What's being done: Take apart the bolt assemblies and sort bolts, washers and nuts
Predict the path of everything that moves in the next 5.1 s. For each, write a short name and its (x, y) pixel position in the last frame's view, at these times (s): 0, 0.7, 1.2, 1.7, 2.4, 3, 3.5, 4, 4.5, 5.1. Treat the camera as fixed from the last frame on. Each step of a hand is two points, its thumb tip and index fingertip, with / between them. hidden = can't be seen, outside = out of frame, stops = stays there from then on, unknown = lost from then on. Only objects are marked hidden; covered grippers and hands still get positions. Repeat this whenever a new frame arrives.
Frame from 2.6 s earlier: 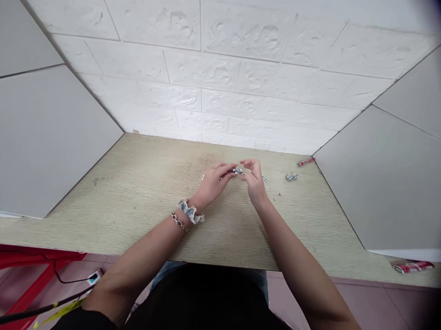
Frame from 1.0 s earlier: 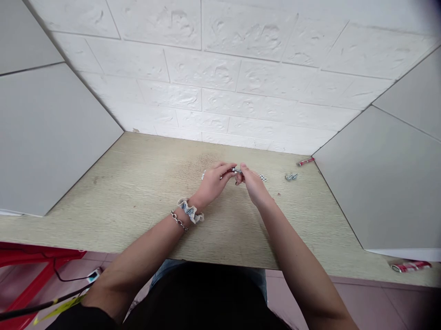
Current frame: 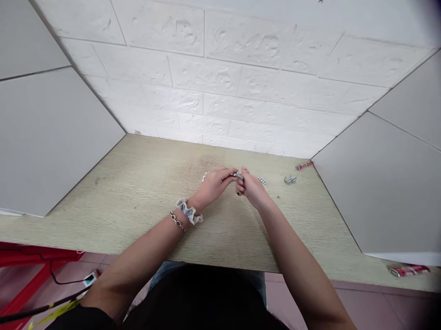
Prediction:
silver hex bolt: (236, 175) (233, 172) (236, 175) (233, 172) (236, 175) (233, 171) (230, 164) (235, 172) (236, 173) (229, 170)
left hand: (236, 178)/(240, 173) (233, 175)/(236, 170) (236, 178)/(240, 172) (232, 173)/(234, 167) (236, 178)/(240, 171) (234, 174)/(235, 167) (227, 166)/(231, 163) (231, 173)/(235, 173) (233, 175)/(236, 177) (228, 169)/(233, 172)
right hand: (242, 164)/(242, 184) (240, 165)/(236, 173) (242, 164)/(242, 183) (237, 171)/(240, 168) (242, 165)/(242, 181) (239, 175)/(242, 170) (239, 181)/(242, 177) (233, 176)/(232, 172) stops

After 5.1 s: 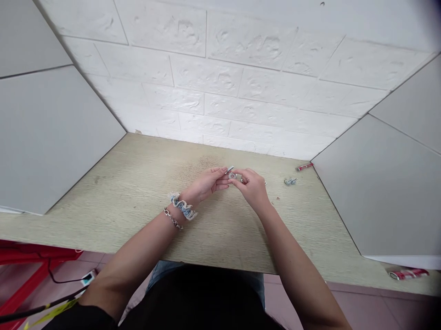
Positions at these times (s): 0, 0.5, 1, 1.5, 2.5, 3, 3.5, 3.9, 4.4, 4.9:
silver hex bolt: (229, 171) (216, 157) (215, 156) (213, 156) (211, 153) (208, 152) (209, 153) (210, 153) stops
small silver hex nut: hidden (240, 170) hidden hidden hidden (268, 175) (270, 178) (271, 179) (267, 179) (266, 179)
left hand: (228, 169)/(233, 173) (213, 157)/(218, 160) (212, 155)/(216, 158) (211, 155)/(215, 158) (209, 153)/(213, 155) (206, 151)/(209, 155) (206, 151)/(209, 155) (207, 152)/(211, 155) stops
right hand: (231, 179)/(231, 173) (239, 172)/(241, 169) (233, 175)/(233, 173) (233, 175)/(232, 174) (275, 177)/(268, 169) (271, 175)/(269, 175) (272, 178)/(268, 178) (274, 177)/(270, 178) (269, 176)/(267, 178) (267, 177)/(265, 179)

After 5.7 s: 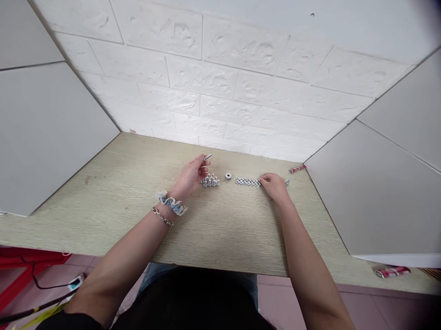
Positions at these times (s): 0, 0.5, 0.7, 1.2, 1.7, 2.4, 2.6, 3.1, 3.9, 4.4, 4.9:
silver hex bolt: (207, 157) (208, 158) (208, 157) (208, 158) (199, 151) (198, 163) (198, 166) (197, 175) (195, 191) (198, 186) (200, 186)
left hand: (206, 154)/(207, 159) (207, 155)/(209, 159) (206, 156)/(209, 159) (206, 156)/(208, 159) (198, 152)/(201, 151) (200, 165)/(198, 168) (195, 169)/(195, 172) (192, 193)/(195, 194) (191, 199)/(191, 201) (192, 195)/(197, 197) (193, 192)/(200, 191)

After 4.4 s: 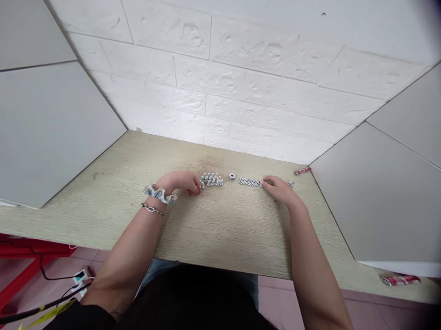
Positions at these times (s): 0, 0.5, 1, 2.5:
left hand: (196, 193)/(200, 196) (197, 191)/(204, 190) (200, 190)/(204, 190) (237, 189)/(236, 188)
right hand: (262, 183)/(262, 181) (262, 183)/(262, 181) (263, 182)/(263, 180) (236, 182)/(234, 185)

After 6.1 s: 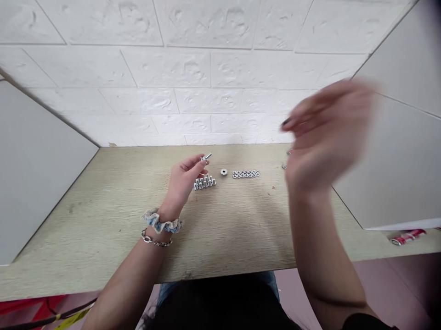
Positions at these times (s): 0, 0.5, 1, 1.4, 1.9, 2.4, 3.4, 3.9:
silver bolt with washer and nut: (206, 158) (218, 169) (218, 172) stops
left hand: (208, 160)/(207, 155) (220, 173)/(223, 165) (220, 172)/(226, 169) (221, 172)/(224, 166) (220, 175)/(225, 167) (221, 175)/(227, 168) (219, 175)/(223, 168) (219, 175)/(223, 167)

